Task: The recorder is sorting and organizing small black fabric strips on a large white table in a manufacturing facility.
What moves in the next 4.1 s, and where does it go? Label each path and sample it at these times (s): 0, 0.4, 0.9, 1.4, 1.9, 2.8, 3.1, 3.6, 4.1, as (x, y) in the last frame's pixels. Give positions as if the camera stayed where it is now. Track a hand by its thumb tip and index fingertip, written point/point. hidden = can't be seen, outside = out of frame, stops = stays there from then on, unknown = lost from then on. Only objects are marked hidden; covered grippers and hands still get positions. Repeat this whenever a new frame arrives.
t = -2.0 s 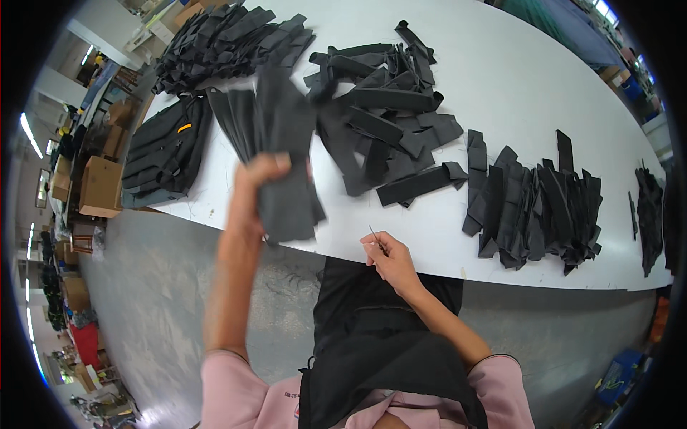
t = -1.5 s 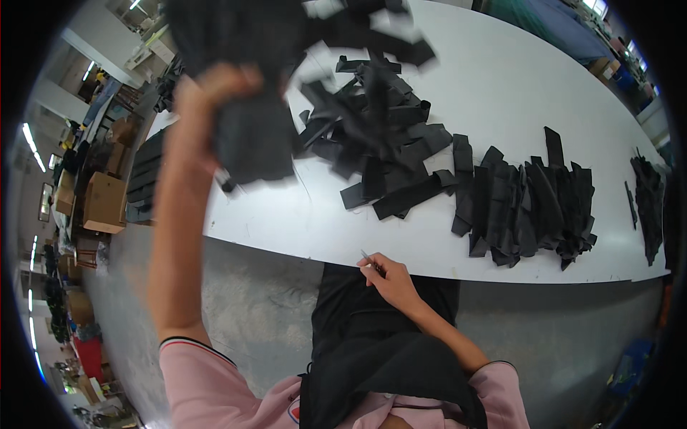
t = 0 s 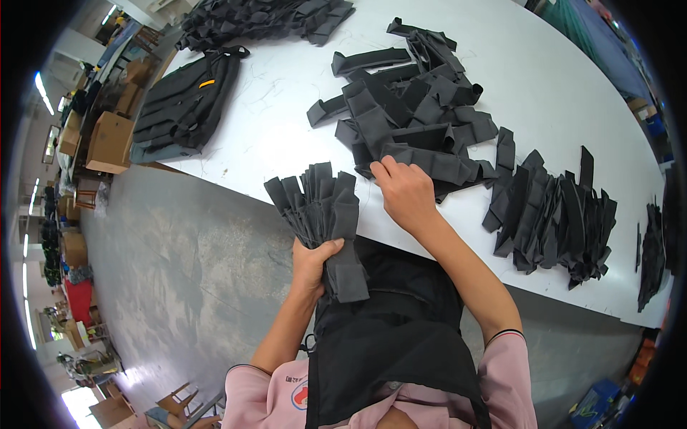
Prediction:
thread snips with orange cord: (377, 180) (383, 194) (393, 200) (450, 269) (421, 279) (441, 268) (430, 244) (426, 186) (512, 128)
thick bundle of dark fabric strips: (327, 228) (316, 228) (303, 211) (538, 199) (548, 218) stops
black fabric strip: hidden hidden hidden hidden hidden (396, 221) (372, 221) (375, 212) (277, 163)
left hand: (340, 242)/(331, 222) (326, 241)/(317, 221) (316, 226)/(312, 206) (553, 216)/(530, 173) (531, 214)/(516, 184) (383, 223)/(417, 210) (356, 258)/(370, 240) (381, 212)/(366, 191) (286, 155)/(276, 144)
right hand: (381, 179)/(378, 168) (395, 200)/(392, 193) (386, 210)/(394, 195) (439, 269)/(445, 261) (414, 281)/(419, 272) (429, 264)/(420, 266) (417, 240)/(407, 241) (410, 180)/(416, 170) (490, 134)/(491, 125)

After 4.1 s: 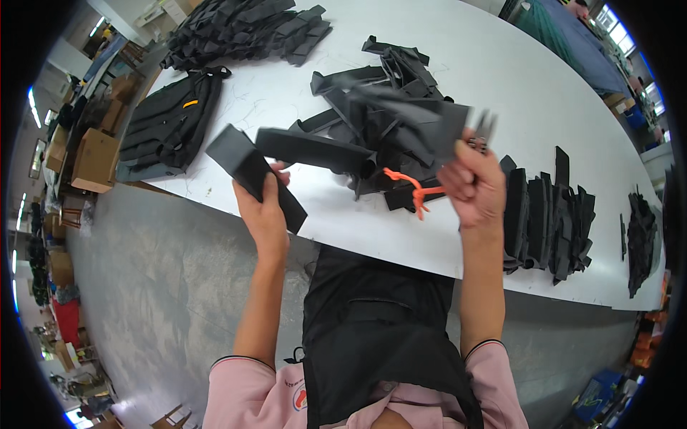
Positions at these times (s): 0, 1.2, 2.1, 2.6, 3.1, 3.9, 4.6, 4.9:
thread snips with orange cord: (480, 137) (393, 227) (343, 221) (390, 237) (392, 239) (325, 237) (344, 252) (350, 252)
tangled pile of black fabric strips: (386, 120) (373, 133) stops
black fabric strip: (261, 180) (286, 182) (286, 182) (286, 182) (286, 182) hidden hidden hidden
small bundle of dark fabric strips: hidden (337, 200) (309, 250) (280, 231) (358, 149) (283, 185) (274, 159) (275, 154)
left hand: (269, 173)/(260, 162) (278, 182)/(266, 177) (320, 248)/(326, 238) (302, 239)/(296, 224) (376, 165)/(367, 137) (286, 171)/(301, 173) (285, 142)/(283, 131) (291, 144)/(282, 131)
right hand: (459, 144)/(460, 136) (372, 239)/(377, 238) (353, 230)/(350, 217) (375, 242)/(380, 229) (379, 239)/(375, 237) (313, 237)/(331, 204) (341, 256)/(337, 236) (362, 246)/(354, 220)

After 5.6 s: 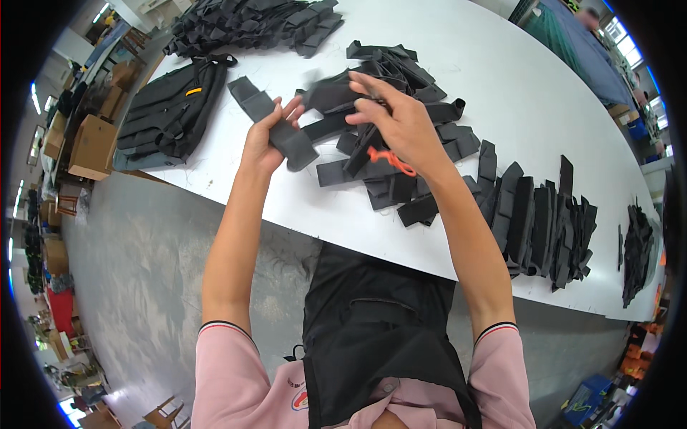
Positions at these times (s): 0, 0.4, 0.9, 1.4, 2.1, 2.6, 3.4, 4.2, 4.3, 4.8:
thread snips with orange cord: (376, 105) (401, 116) (415, 92) (391, 272) (379, 280) (350, 229) (350, 143) (365, 247) (345, 246) (344, 231)
small bundle of dark fabric strips: (273, 122) (286, 184) (325, 221) (345, 245) (318, 242) (305, 239) (306, 246) (280, 249) (277, 252) (274, 256)
left hand: (281, 107)/(283, 98) (299, 179)/(296, 168) (333, 211)/(336, 201) (329, 229)/(357, 224) (327, 235)/(332, 223) (320, 240)/(317, 226) (317, 244)/(319, 228) (298, 242)/(289, 236) (294, 246)/(285, 239) (290, 252)/(285, 244)
right hand: (368, 105)/(364, 83) (393, 119)/(394, 112) (403, 102)/(410, 104) (382, 282)/(385, 287) (368, 291)/(372, 293) (367, 234)/(354, 225) (333, 158)/(346, 156) (366, 253)/(364, 235) (352, 253)/(347, 238) (347, 240)/(345, 226)

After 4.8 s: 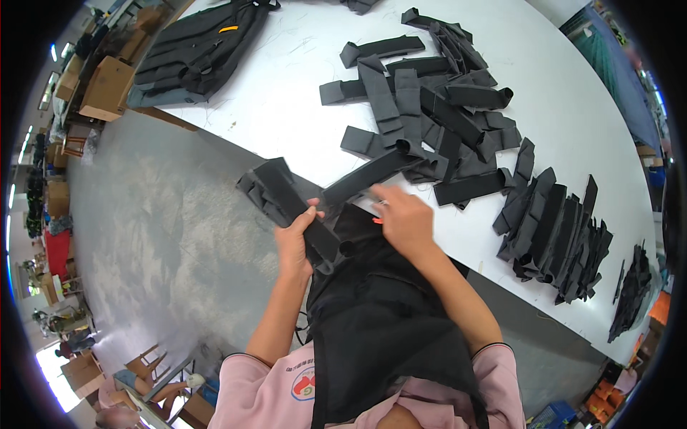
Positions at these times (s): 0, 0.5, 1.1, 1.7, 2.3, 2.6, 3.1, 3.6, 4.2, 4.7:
thread snips with orange cord: (376, 196) (366, 208) (389, 188) (363, 186) (393, 134) (371, 168) (387, 207) (393, 223) (358, 195) (354, 195)
small bundle of dark fabric strips: (294, 212) (292, 216) (289, 220) (286, 219) (333, 213) (329, 207) (335, 189) (316, 200) (311, 202) (311, 203)
left hand: (313, 210)/(308, 200) (312, 215)/(309, 203) (307, 216)/(305, 206) (306, 216)/(305, 205) (353, 212)/(350, 204) (342, 198)/(335, 197) (339, 181)/(334, 172) (330, 197)/(327, 186) (326, 197)/(324, 187) (323, 199)/(320, 187)
right hand: (377, 206)/(378, 191) (370, 217)/(370, 201) (387, 195)/(389, 184) (368, 198)/(369, 182) (384, 163)/(390, 147) (381, 179)/(381, 152) (367, 222)/(390, 193) (379, 230)/(393, 203) (369, 199)/(367, 194) (364, 202)/(362, 196)

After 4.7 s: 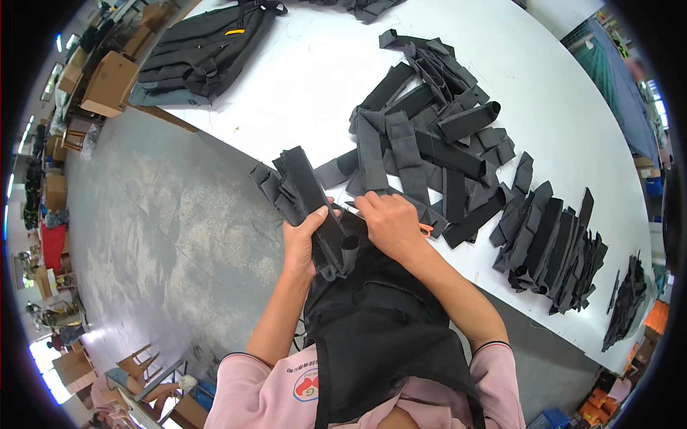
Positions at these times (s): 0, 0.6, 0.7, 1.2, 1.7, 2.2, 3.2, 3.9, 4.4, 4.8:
thread snips with orange cord: (354, 206) (382, 178) (397, 188) (430, 273) (440, 276) (519, 313) (490, 287) (475, 115) (536, 71) hidden
tangled pile of black fabric strips: (429, 142) (429, 142) (429, 142) (429, 142) (429, 142) (429, 142) (429, 142) (421, 122) (439, 102) (490, 31)
small bundle of dark fabric strips: (311, 212) (319, 211) (326, 201) (543, 253) (566, 275) (568, 259) (558, 251) stops
left hand: (324, 210)/(321, 197) (336, 213)/(339, 200) (346, 206)/(340, 183) (538, 243)/(573, 248) (574, 266)/(587, 284) (581, 274)/(574, 265) (433, 240)/(440, 195) (352, 146)/(374, 122) (433, 219)/(448, 199) (408, 119)/(417, 107)
right hand: (364, 213)/(362, 207) (368, 175)/(373, 176) (387, 190)/(383, 196) (426, 270)/(422, 268) (435, 275)/(430, 273) (521, 303)/(513, 294) (482, 277)/(474, 273) (473, 132)/(476, 109) (516, 64)/(536, 64) unknown

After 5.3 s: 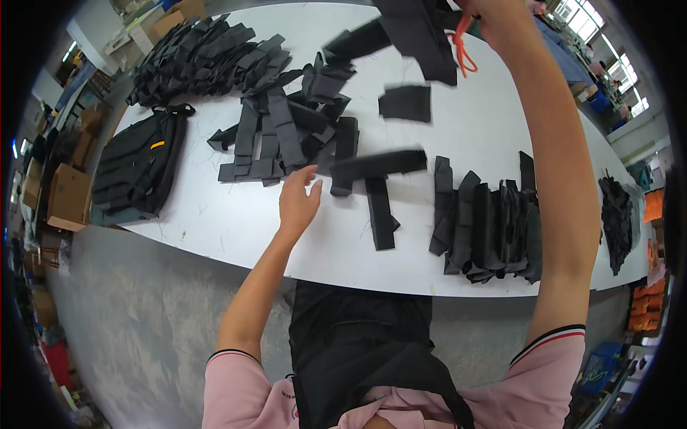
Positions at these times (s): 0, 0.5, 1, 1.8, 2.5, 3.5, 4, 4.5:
thread snips with orange cord: hidden hidden hidden (363, 290) (294, 291) (301, 307) (334, 281) (344, 314)
tangled pile of black fabric strips: (317, 102) (303, 120) (301, 108) (306, 154) stops
dark gray stitched fabric strip: hidden (382, 208) (404, 140) (288, 305) (279, 320) (275, 320) (310, 246) (299, 287)
dark gray stitched fabric strip: hidden hidden hidden (317, 245) (315, 253) (315, 253) (328, 251) (313, 292)
left hand: (319, 186)/(315, 168) (404, 219)/(390, 184) (411, 151)/(427, 115) (279, 288)/(283, 285) (271, 308)/(278, 304) (268, 308)/(276, 304) (314, 240)/(312, 236) (314, 282)/(320, 273)

